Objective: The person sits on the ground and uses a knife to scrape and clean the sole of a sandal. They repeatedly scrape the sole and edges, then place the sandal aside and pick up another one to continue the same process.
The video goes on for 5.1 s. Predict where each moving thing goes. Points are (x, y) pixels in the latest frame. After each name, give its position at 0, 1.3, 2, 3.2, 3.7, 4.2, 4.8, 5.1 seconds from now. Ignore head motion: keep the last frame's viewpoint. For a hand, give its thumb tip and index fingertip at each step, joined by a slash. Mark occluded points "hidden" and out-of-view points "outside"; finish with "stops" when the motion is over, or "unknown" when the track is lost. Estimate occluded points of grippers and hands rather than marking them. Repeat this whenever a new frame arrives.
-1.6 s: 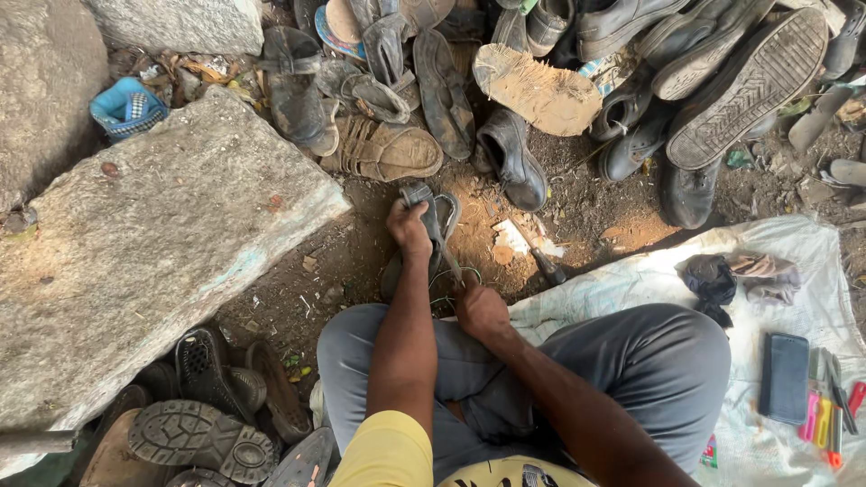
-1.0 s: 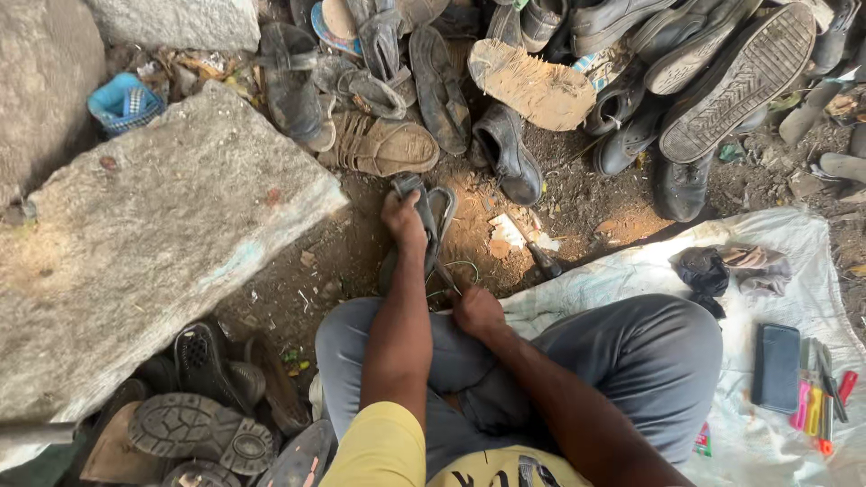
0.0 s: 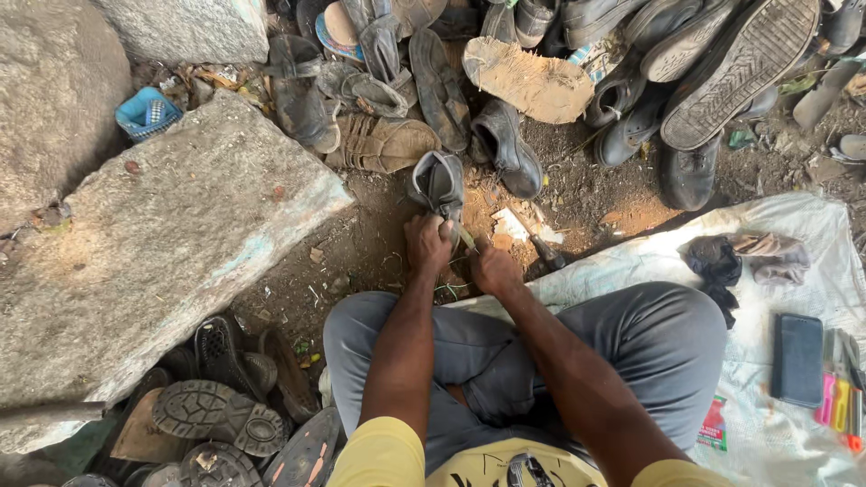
knife with blue handle: (468, 241) (472, 273) (480, 264) (459, 241) (454, 253) (456, 266) (461, 270) (464, 272)
grey shoe upper: (438, 196) (454, 195) (435, 202) (428, 204) (423, 202) (429, 205) stops
worn shoe sole with tan inside: (455, 210) (469, 210) (462, 218) (480, 184) (481, 188) (503, 203) (531, 196) (517, 198)
left hand: (447, 223)/(441, 223) (464, 213)/(466, 223) (447, 215)/(439, 220) (445, 227)/(435, 224) (437, 223)/(434, 219) (443, 226)/(437, 222) (447, 230)/(423, 228) (446, 231)/(420, 228)
right hand: (468, 250)/(478, 251) (465, 281)/(476, 273) (474, 277)/(484, 273) (462, 245)/(464, 228) (458, 264)/(456, 249) (460, 274)/(462, 258) (446, 268)/(448, 271) (447, 270)/(448, 274)

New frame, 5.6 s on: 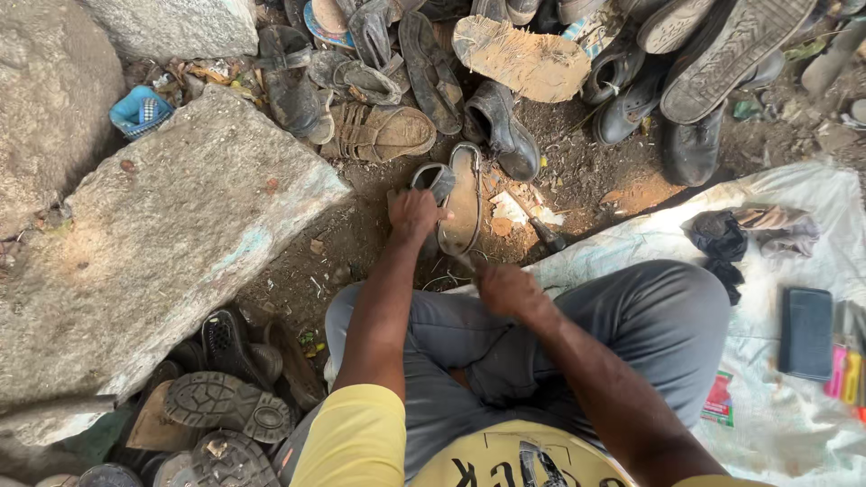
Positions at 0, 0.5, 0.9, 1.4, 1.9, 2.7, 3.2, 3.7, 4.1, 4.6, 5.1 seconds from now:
knife with blue handle: (468, 264) (477, 236) (485, 223) (485, 242) outside (562, 163) (544, 177) (533, 158) (519, 152) (531, 137) (532, 150)
grey shoe upper: (432, 193) (436, 203) (403, 205) (455, 214) outside hidden hidden hidden hidden hidden hidden
worn shoe sole with tan inside: (461, 202) (461, 223) (502, 258) (502, 258) (440, 202) (355, 301) hidden hidden hidden hidden hidden
dark dusty thong sandal: (429, 73) (429, 73) (429, 73) (429, 73) (429, 73) (429, 73) (429, 73) (418, 78) (418, 75) (399, 196) (437, 215)
left hand: (449, 219)/(424, 217) (444, 218)/(435, 208) (414, 216)/(405, 218) (456, 233)/(454, 235) (444, 225)/(427, 228) (316, 317)/(315, 309) (201, 440)/(172, 441) (439, 110)/(423, 113) (429, 113)/(425, 113) (416, 198)/(408, 208) (441, 299)/(437, 295)
right hand: (485, 287)/(490, 285) (479, 252)/(483, 238) (476, 240)/(484, 237) (466, 227)/(472, 233) outside/(836, 38) (540, 186)/(543, 182) (528, 197)/(526, 186) (522, 185)/(523, 172) (509, 178)/(514, 168) (519, 167)/(524, 154) (522, 180)/(531, 156)

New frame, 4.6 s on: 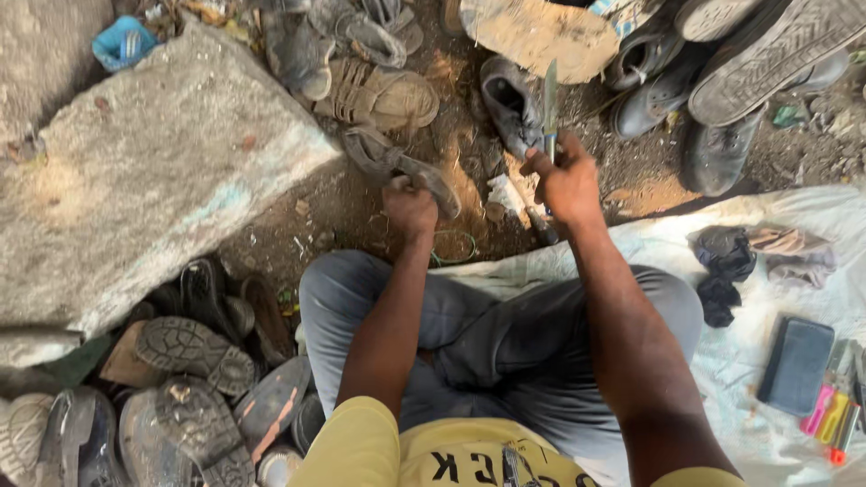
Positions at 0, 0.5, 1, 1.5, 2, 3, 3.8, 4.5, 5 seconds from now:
knife with blue handle: (549, 119) (548, 134) (541, 136) (539, 133) (533, 141) (538, 138) (545, 140) (539, 136) (510, 214)
dark dusty thong sandal: (401, 170) (433, 197) (433, 197) (433, 197) (433, 197) (433, 197) (433, 197) (420, 189) (425, 185)
left hand: (427, 171)/(419, 181) (441, 278)/(438, 273) (479, 285)/(450, 272) (468, 299)/(445, 287) (454, 285)/(446, 284) (461, 285)/(455, 277) (419, 107)/(405, 101) (428, 195)/(417, 191) (442, 209)/(432, 184)
right hand: (531, 152)/(540, 137) (532, 167)/(547, 140) (525, 168)/(536, 143) (523, 168)/(536, 141) (518, 176)/(530, 148) (522, 178)/(537, 146) (529, 169)/(546, 142) (528, 171)/(545, 147) (506, 220)/(509, 207)

